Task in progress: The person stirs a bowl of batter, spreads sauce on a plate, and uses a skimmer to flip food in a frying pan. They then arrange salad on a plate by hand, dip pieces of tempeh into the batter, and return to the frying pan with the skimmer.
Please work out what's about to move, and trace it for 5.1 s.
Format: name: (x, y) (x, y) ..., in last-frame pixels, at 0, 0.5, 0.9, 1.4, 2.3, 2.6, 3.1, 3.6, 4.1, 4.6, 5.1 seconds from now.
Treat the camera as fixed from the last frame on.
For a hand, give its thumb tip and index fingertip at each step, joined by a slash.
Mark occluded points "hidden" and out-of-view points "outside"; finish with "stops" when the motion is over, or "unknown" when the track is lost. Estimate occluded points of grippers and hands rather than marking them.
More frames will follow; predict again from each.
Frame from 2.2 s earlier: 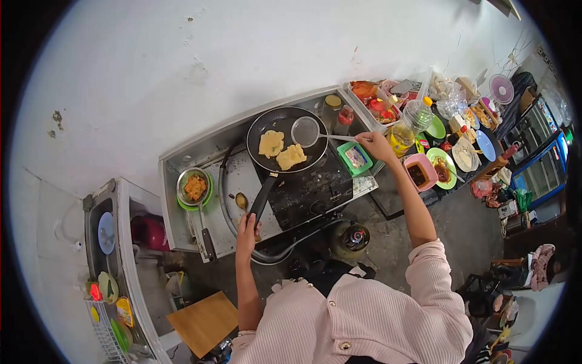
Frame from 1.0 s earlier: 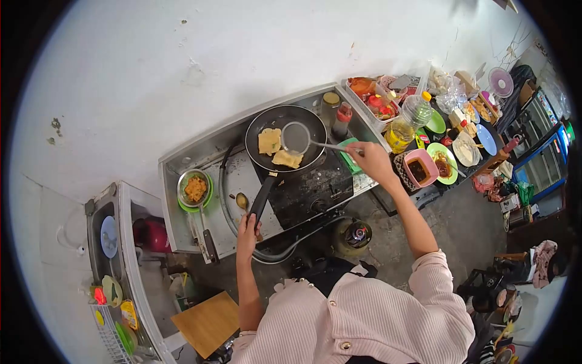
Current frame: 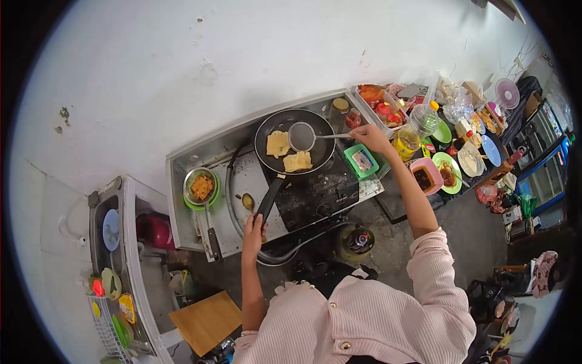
metal mesh skimmer: (302, 136) (299, 133) (295, 146) (300, 152) (313, 143) (318, 126) (317, 132) (306, 136) (306, 146) (304, 151) (300, 147)
battered tempeh piece: (297, 162) (292, 160) (290, 165) (294, 158) (309, 155) (309, 154) (309, 154) (294, 159) (295, 165) (297, 157) (300, 155)
right hand: (353, 134)/(353, 134) (358, 138)/(357, 136) (356, 150)/(355, 149) (351, 158)/(352, 156) (355, 149)/(355, 149) (362, 138)/(362, 136) (363, 134)/(364, 133) (365, 143)/(364, 141) (364, 155)/(363, 154) (353, 160)/(353, 160) (343, 151)/(344, 151)

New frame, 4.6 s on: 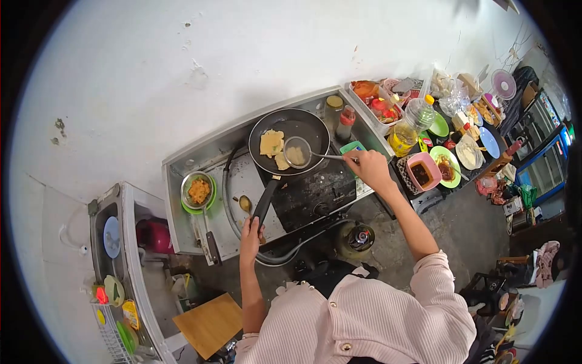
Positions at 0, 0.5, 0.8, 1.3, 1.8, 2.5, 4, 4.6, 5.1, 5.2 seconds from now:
metal mesh skimmer: (297, 152) (293, 148) (310, 139) (287, 127) (285, 129) (282, 132) (273, 137) (284, 135) (290, 133) (290, 133)
battered tempeh piece: (290, 158) (293, 156) (306, 148) stops
right hand: (347, 159)/(347, 158) (337, 150)/(338, 150) (352, 136)/(354, 137) (319, 126)/(321, 126) unknown

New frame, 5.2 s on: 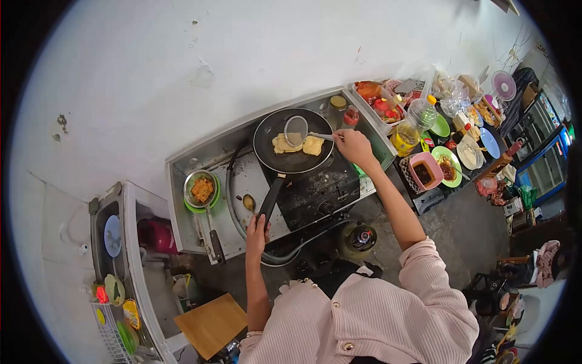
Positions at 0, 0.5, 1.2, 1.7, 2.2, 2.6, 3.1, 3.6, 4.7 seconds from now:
metal mesh skimmer: (296, 131) (288, 118) (293, 117) (295, 130) (292, 129) (282, 136) (273, 141) (271, 140) (290, 128)
battered tempeh piece with green fleck: (287, 143) (285, 142) (285, 142) (276, 148) (274, 147) (269, 151) (264, 154) (264, 153) (278, 145)
right hand: (335, 136)/(336, 135) (334, 135)/(334, 132) (333, 129)/(333, 127) (336, 132)/(337, 132) (342, 137)/(343, 136) (334, 144)/(334, 143) (320, 148)/(320, 148) (313, 149)/(315, 150) (324, 138)/(327, 139)

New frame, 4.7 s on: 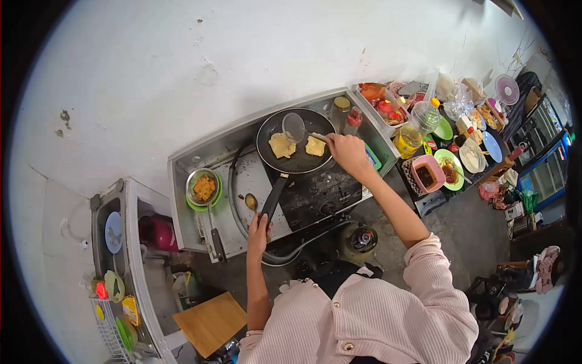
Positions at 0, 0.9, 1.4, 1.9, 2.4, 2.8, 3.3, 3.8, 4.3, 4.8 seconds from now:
metal mesh skimmer: (294, 128) (317, 117) (316, 117) (315, 121) (308, 123) (314, 117) (313, 122) (309, 124) (304, 124) (302, 119)
right hand: (328, 139)/(331, 140) (345, 139)/(346, 140) (343, 138)/(344, 138) (344, 140)/(345, 141) (341, 140)/(341, 141) (341, 138)/(342, 138) (343, 140)/(343, 141) (344, 141)/(344, 142) (341, 140)/(340, 140) (337, 134)/(337, 135)

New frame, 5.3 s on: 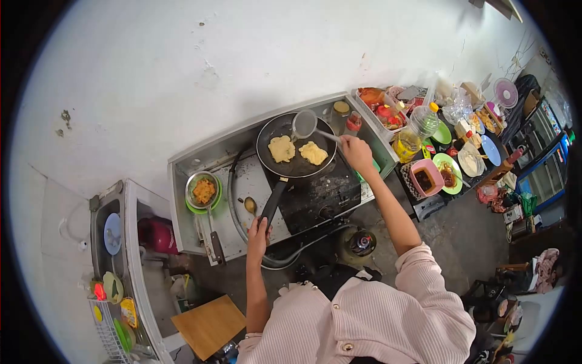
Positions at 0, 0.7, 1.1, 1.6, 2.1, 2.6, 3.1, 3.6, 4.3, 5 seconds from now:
metal mesh skimmer: (305, 124) (306, 127) (307, 129) (306, 124) (314, 122) (313, 128) (310, 130) (304, 127) (304, 132) (316, 128)
right hand: (343, 138)/(342, 140) (345, 144)/(344, 145) (349, 144)/(348, 145) (339, 141)/(340, 143) (343, 142)/(343, 143) (345, 147)/(345, 147) (343, 146)/(344, 148) (338, 141)/(338, 144) (341, 143)/(341, 143) (354, 145)/(356, 145)

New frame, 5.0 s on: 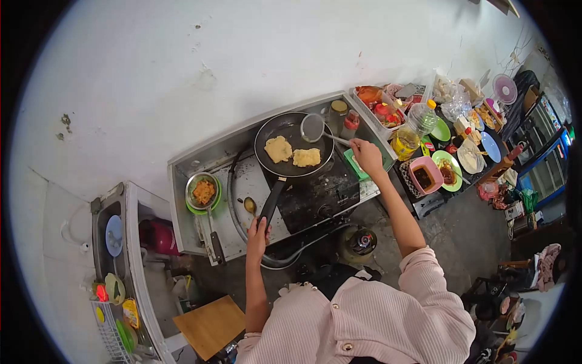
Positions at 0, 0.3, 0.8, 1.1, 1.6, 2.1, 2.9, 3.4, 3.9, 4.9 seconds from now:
metal mesh skimmer: (313, 127) (308, 133) (315, 135) (310, 130) (307, 127) (303, 125) (305, 134) (303, 131) (386, 129) (443, 171)
left hand: (263, 217)/(267, 217) (264, 216)/(268, 216) (263, 216)/(267, 217) (263, 217)/(267, 216) (263, 217)/(267, 217) (264, 217)/(267, 216) (262, 218)/(260, 213) (265, 220)/(252, 208) (324, 226)/(325, 215) (424, 251)/(425, 241)
right hand: (351, 143)/(353, 143) (357, 144)/(357, 145) (361, 145)/(361, 145) (356, 143)/(357, 143) (351, 143)/(352, 143) (345, 142)/(345, 142) (355, 174)/(351, 165) (351, 175)/(348, 166) (406, 191)/(400, 184) (451, 224)/(455, 212)

